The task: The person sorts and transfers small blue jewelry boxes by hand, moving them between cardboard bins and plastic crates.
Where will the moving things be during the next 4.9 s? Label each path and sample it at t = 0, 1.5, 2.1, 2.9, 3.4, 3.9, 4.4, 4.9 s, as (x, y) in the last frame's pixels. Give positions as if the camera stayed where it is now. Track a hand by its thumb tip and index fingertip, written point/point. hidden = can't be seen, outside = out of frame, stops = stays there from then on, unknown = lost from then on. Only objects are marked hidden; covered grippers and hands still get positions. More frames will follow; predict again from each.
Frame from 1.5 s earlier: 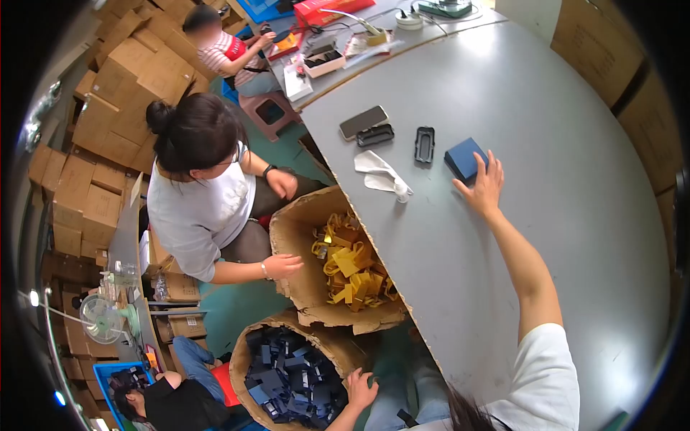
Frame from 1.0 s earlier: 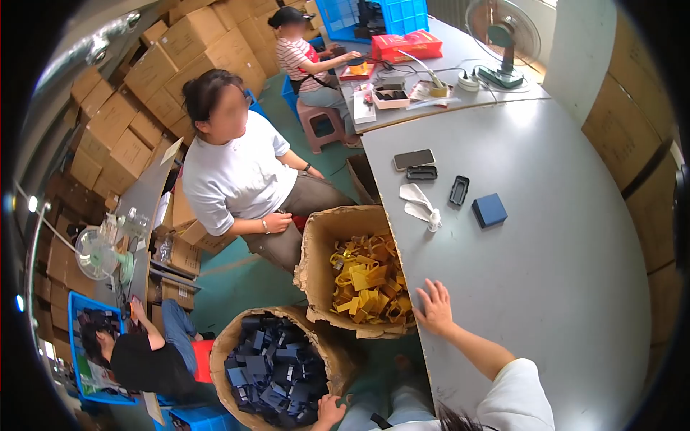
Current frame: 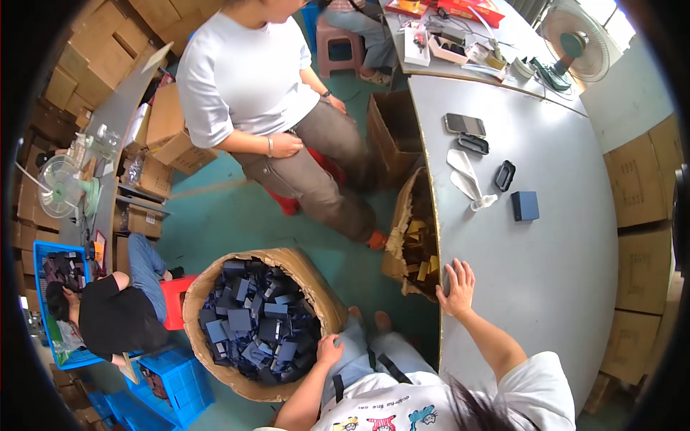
left hand: (345, 344)/(341, 337) (435, 166)/(429, 168) (437, 170)/(430, 170) (350, 212)/(347, 223) (359, 216)/(357, 229) (377, 176)/(377, 182) (460, 148)/(467, 143) (479, 170)/(482, 167)
right hand: (444, 288)/(452, 266) (443, 296)/(449, 278) (444, 293)/(449, 272) (442, 291)/(450, 269) (438, 294)/(447, 273) (506, 256)/(524, 254) (533, 238)/(546, 245) (531, 238)/(544, 243)

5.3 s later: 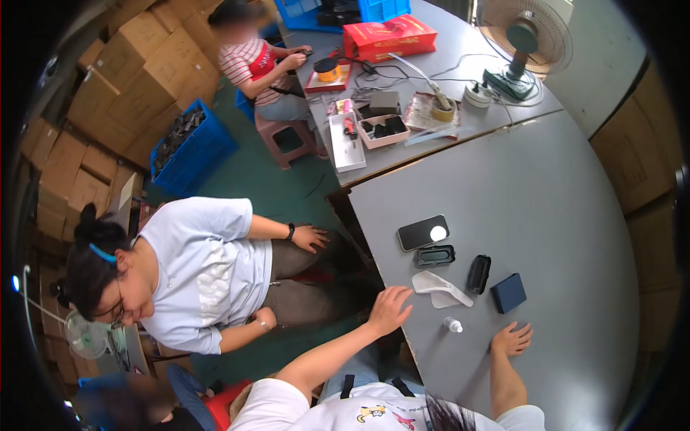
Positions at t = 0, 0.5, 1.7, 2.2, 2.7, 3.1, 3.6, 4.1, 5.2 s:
left hand: (413, 307)/(412, 291) (343, 412)/(336, 405) outside outside outside outside outside outside outside
right hand: (519, 324)/(533, 324) (486, 347)/(497, 334) outside (324, 395)/(325, 388) (329, 360)/(325, 352) (341, 367)/(335, 365) (357, 392)/(358, 395) (354, 395)/(360, 402) outside

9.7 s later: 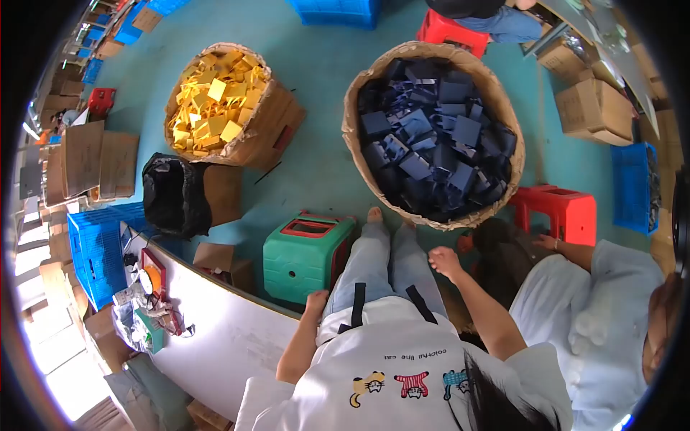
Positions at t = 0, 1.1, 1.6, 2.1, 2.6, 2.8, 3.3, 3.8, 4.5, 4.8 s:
left hand: (331, 291)/(333, 291) (251, 172)/(257, 174) (260, 187)/(256, 186) (240, 219)/(237, 217) (232, 226)/(230, 225) (231, 226)/(231, 224) (230, 223)/(230, 223) (226, 225)/(226, 225) (247, 181)/(246, 189) (249, 184)/(256, 187)
right hand: (434, 254)/(433, 256) (337, 135)/(339, 138) (279, 140)/(284, 140) (257, 189)/(260, 186) (274, 186)/(273, 182) (278, 185)/(276, 179) (255, 206)/(257, 198) (176, 201)/(172, 197) (205, 154)/(204, 153) (222, 117)/(221, 119)

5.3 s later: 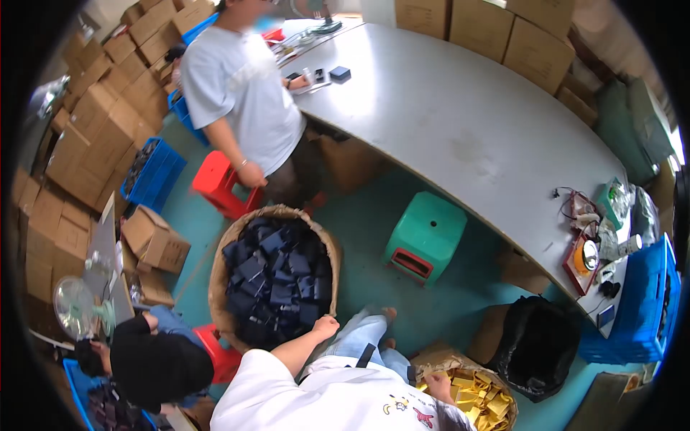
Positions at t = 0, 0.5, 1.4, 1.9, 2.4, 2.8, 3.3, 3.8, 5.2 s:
left hand: (341, 325)/(340, 324) (308, 373)/(310, 372) (300, 430)/(302, 429) outside outside outside outside (174, 384)/(180, 372) outside/(309, 429)
right hand: (430, 377)/(431, 376) (417, 373)/(417, 372) (372, 407)/(378, 405) (358, 410)/(361, 402) (357, 418)/(362, 410) (370, 424)/(376, 417) (377, 430)/(383, 423) outside outside/(303, 428)

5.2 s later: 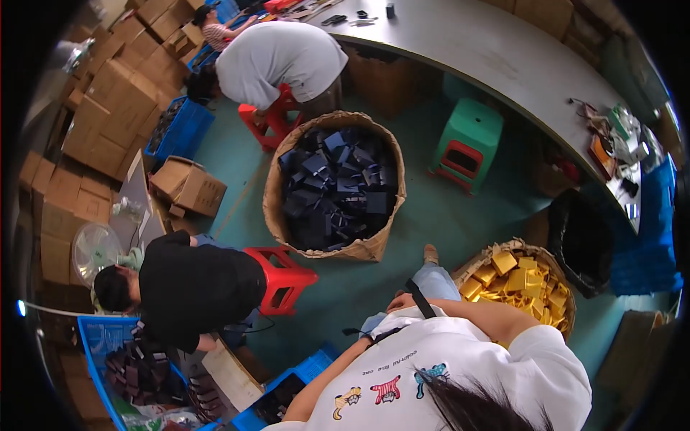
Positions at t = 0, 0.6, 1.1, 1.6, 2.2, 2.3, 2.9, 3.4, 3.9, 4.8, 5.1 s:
small shiny metal tool: hidden hidden (304, 313) (320, 304) (356, 336) (365, 347) hidden hidden hidden hidden hidden
left hand: (394, 323)/(389, 324) (381, 356)/(383, 351) (291, 308)/(303, 294) (318, 306)/(318, 288) (369, 339)/(367, 337) (375, 345)/(372, 344) (375, 361)/(372, 362) (381, 364)/(378, 344) (379, 361)/(378, 345) (379, 352)/(375, 341) (378, 352)/(376, 342)
right hand: (391, 315)/(390, 313) (397, 312)/(397, 309) (400, 315)/(402, 313) (402, 316)/(402, 313) (402, 306)/(402, 308) (399, 300)/(400, 303) (404, 291)/(408, 294) (416, 295)/(418, 298) stops

